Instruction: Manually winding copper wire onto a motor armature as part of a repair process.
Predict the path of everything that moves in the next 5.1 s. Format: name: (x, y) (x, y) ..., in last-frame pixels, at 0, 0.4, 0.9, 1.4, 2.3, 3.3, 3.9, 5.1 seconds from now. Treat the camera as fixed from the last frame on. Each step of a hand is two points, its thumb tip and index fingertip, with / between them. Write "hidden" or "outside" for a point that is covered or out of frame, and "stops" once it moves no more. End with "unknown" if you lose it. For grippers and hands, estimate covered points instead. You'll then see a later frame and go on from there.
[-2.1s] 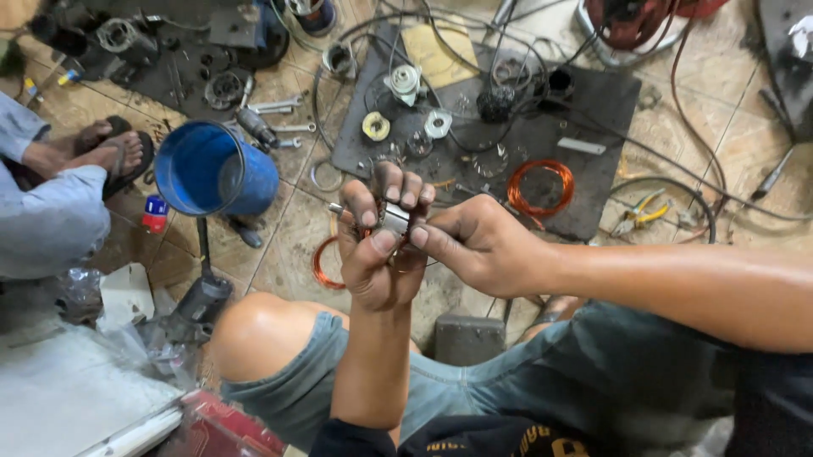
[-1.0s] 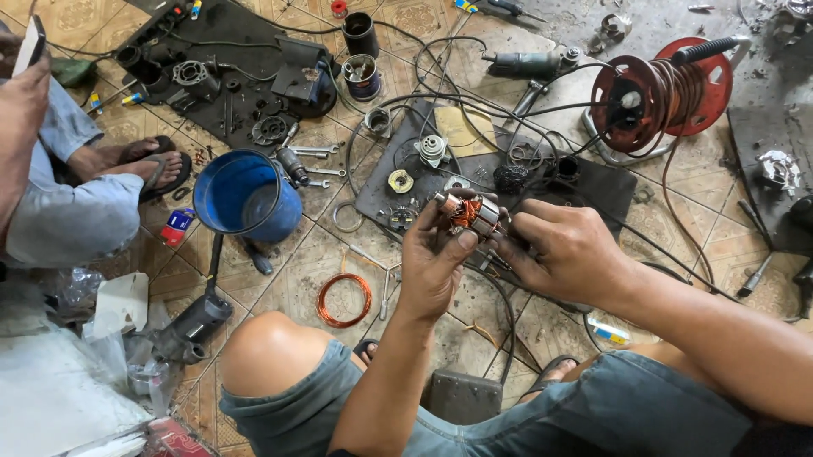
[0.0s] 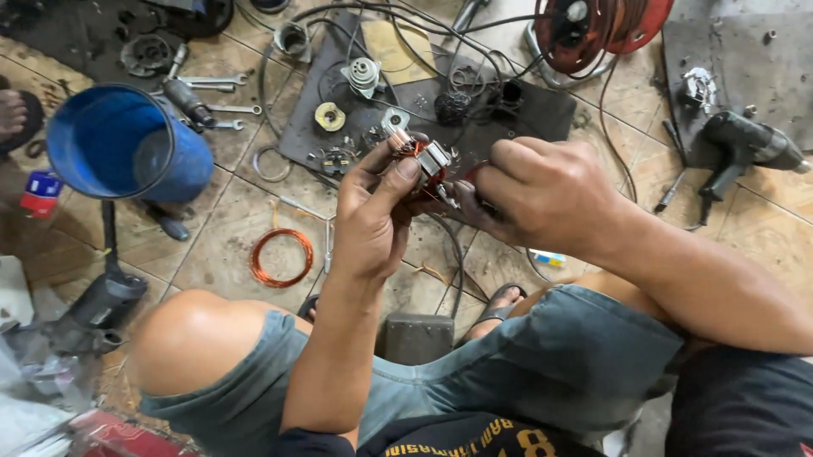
motor armature with copper windings: (423, 159) (425, 164) (446, 180) (455, 196) (439, 197) (407, 234) (390, 183) (446, 186)
left hand: (408, 164)/(414, 142) (418, 156)/(417, 144) (438, 172)/(453, 170) (435, 172)/(467, 182) (446, 247)/(462, 175) (453, 251)/(424, 233) (373, 160)/(377, 167) (453, 219)/(451, 157)
right hand: (466, 183)/(499, 190) (474, 206)/(508, 225) (479, 171)/(546, 181) (467, 173)/(530, 175) (458, 195)/(490, 196) (451, 220)/(494, 230) (409, 202)/(441, 226) (476, 167)/(509, 172)

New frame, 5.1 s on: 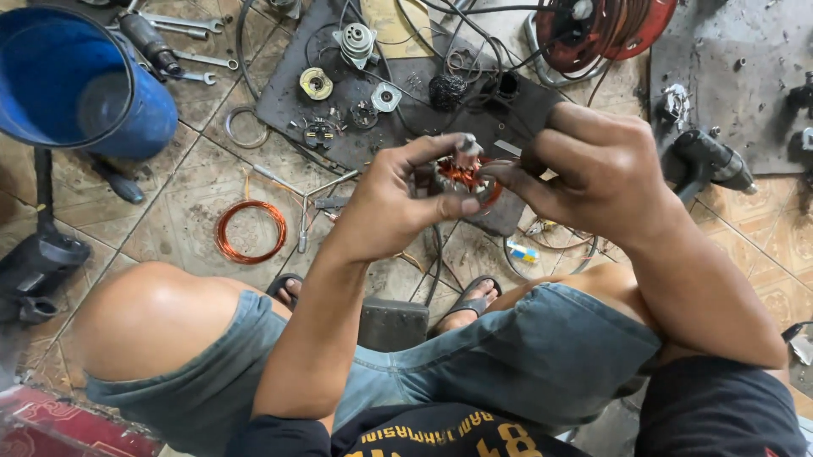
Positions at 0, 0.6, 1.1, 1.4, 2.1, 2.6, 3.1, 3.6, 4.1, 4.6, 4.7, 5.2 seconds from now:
motor armature with copper windings: (465, 175) (453, 198) (443, 211) (435, 201) (412, 147) (436, 141) (461, 168) (465, 177) (452, 217) (455, 213) (447, 203) (425, 174)
left hand: (471, 211)/(472, 144) (494, 216)/(482, 174) (485, 240)/(463, 208) (423, 198)/(423, 210) (356, 114)/(402, 110) (439, 143)/(426, 109) (475, 195)/(472, 137) (483, 208)/(481, 155) (499, 237)/(483, 203) (452, 217)/(443, 223) (422, 202)/(429, 217) (369, 122)/(411, 161)
right hand: (499, 158)/(536, 167) (498, 189)/(543, 204) (485, 197)/(539, 210) (468, 198)/(511, 232) (434, 203)/(467, 206) (479, 198)/(512, 199) (504, 173)/(522, 174) (475, 187)/(505, 198) (505, 205)/(554, 218) (471, 212)/(510, 236) (474, 210)/(506, 246) (450, 195)/(474, 228)

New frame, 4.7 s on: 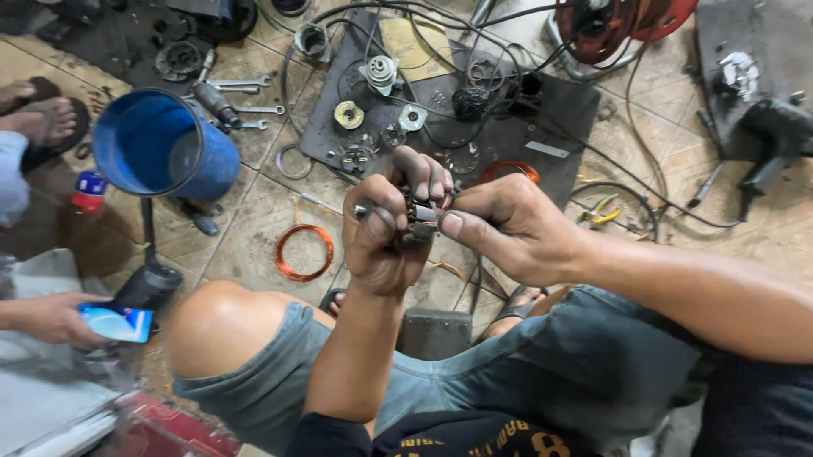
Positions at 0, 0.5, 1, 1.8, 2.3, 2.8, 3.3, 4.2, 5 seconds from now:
motor armature with copper windings: (412, 217) (410, 191) (440, 155) (464, 175) (453, 191) (439, 233) (423, 227) (435, 159) (461, 180)
left hand: (380, 219)/(404, 230) (352, 151)/(396, 180) (444, 168)/(432, 124) (479, 212)/(468, 141) (484, 204)/(465, 164) (486, 244)/(459, 221) (366, 233)/(407, 248) (417, 184)/(421, 130) (472, 214)/(464, 147)
right hand: (449, 221)/(491, 253) (436, 208)/(466, 237) (469, 202)/(509, 202) (508, 170)/(567, 194) (473, 192)/(521, 203) (484, 214)/(546, 215) (462, 225)/(512, 252) (462, 200)/(497, 206) (498, 182)/(547, 198)

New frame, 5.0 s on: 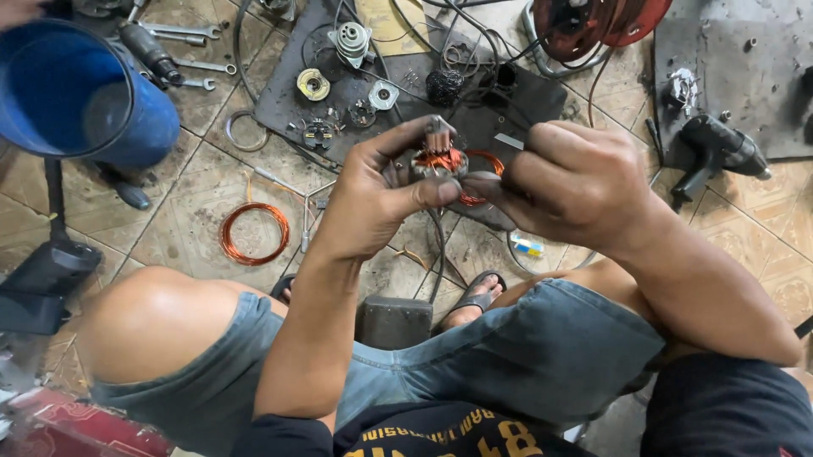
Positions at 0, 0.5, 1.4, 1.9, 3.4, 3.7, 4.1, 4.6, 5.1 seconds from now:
motor armature with copper windings: (438, 161) (447, 181) (436, 183) (431, 225) (416, 138) (424, 142) (430, 153) (447, 174) (440, 194)
left hand: (449, 197)/(442, 127) (445, 208)/(451, 147) (468, 201)/(459, 166) (476, 242)/(454, 217) (402, 136)/(398, 103) (446, 147)/(425, 114) (471, 168)/(446, 132) (479, 214)/(469, 153) (472, 196)/(473, 179)
right hand: (479, 166)/(528, 185) (482, 171)/(518, 179) (463, 184)/(519, 199) (475, 209)/(530, 219) (436, 193)/(475, 212) (449, 197)/(483, 204) (488, 166)/(520, 182) (469, 176)/(513, 182) (478, 190)/(530, 213)

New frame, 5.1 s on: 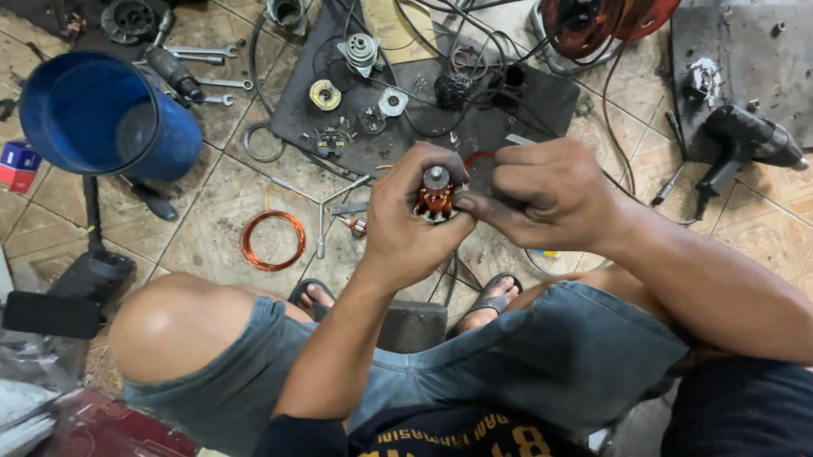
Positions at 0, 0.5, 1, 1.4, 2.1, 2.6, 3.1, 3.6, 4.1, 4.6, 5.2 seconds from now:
motor armature with copper windings: (436, 198) (422, 224) (429, 229) (406, 216) (429, 145) (433, 151) (460, 171) (464, 182) (451, 226) (436, 225) (420, 208)
left hand: (469, 198)/(467, 182) (481, 252)/(442, 214) (426, 233)/(432, 244) (349, 199)/(379, 231) (420, 162)/(415, 121) (444, 150)/(424, 115) (475, 207)/(470, 138) (485, 209)/(478, 158) (503, 244)/(484, 210) (488, 246)/(451, 234) (370, 174)/(391, 210)
right hand: (471, 193)/(526, 214) (462, 213)/(527, 231) (462, 220)/(505, 232) (436, 225)/(483, 249) (448, 187)/(483, 201) (476, 202)/(511, 204) (499, 170)/(529, 173) (476, 192)/(512, 199) (506, 216)/(554, 237) (479, 215)/(526, 239) (447, 222)/(486, 255)

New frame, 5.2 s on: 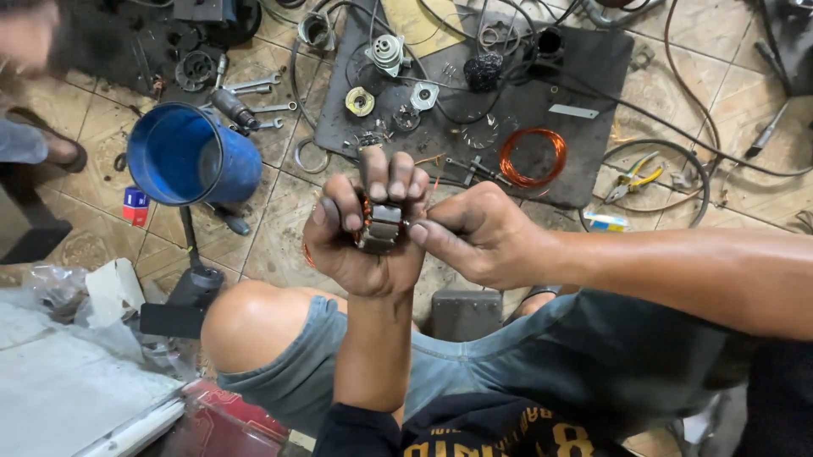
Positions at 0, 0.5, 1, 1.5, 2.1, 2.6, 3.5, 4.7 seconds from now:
motor armature with copper windings: (380, 225) (426, 153) (425, 162) (449, 175) (445, 187) (420, 251) (401, 220) (432, 165)
left hand: (322, 203)/(356, 230) (410, 176)/(407, 119) (422, 169)/(414, 126) (454, 207)/(454, 142) (473, 222)/(451, 165) (473, 275)/(441, 240) (350, 202)/(383, 223) (451, 174)/(422, 131)
right hand: (417, 232)/(465, 259) (454, 195)/(478, 204) (469, 187)/(496, 196) (481, 173)/(508, 179) (452, 196)/(475, 191) (484, 234)/(544, 251) (435, 226)/(487, 259) (484, 200)/(524, 203)

